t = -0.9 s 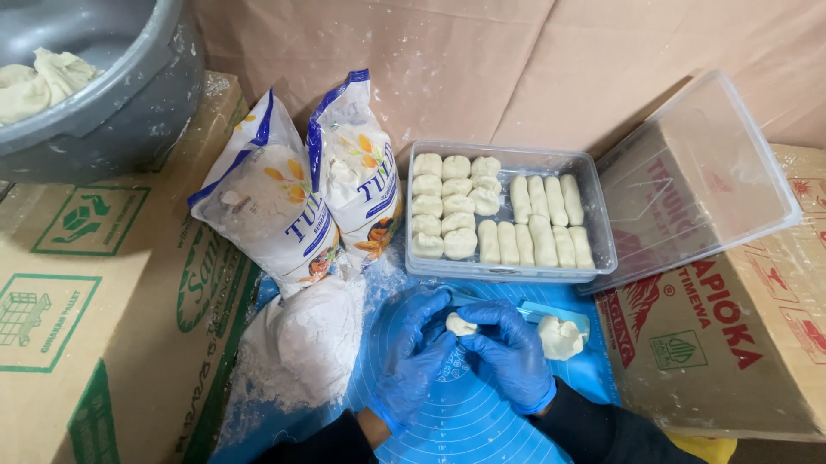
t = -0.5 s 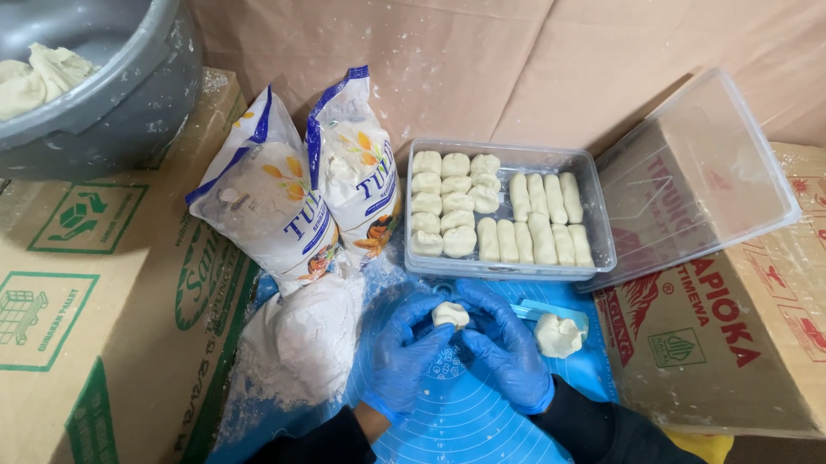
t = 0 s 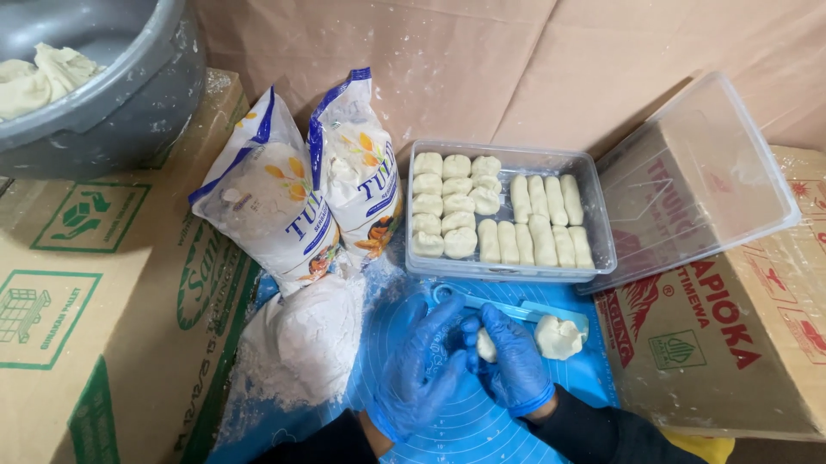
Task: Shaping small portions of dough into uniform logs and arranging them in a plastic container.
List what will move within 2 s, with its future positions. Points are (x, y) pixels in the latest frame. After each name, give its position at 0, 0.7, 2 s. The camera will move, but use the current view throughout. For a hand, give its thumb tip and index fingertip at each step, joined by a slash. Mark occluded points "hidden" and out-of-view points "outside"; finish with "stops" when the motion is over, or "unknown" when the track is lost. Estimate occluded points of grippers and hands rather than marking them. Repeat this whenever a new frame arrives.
small white dough piece: (485, 345) (489, 326) (457, 319)
left hand: (462, 351)/(459, 300) (435, 323)/(434, 296) (438, 314)/(448, 300)
right hand: (491, 308)/(470, 326) (496, 298)/(455, 306) (491, 350)/(454, 295)

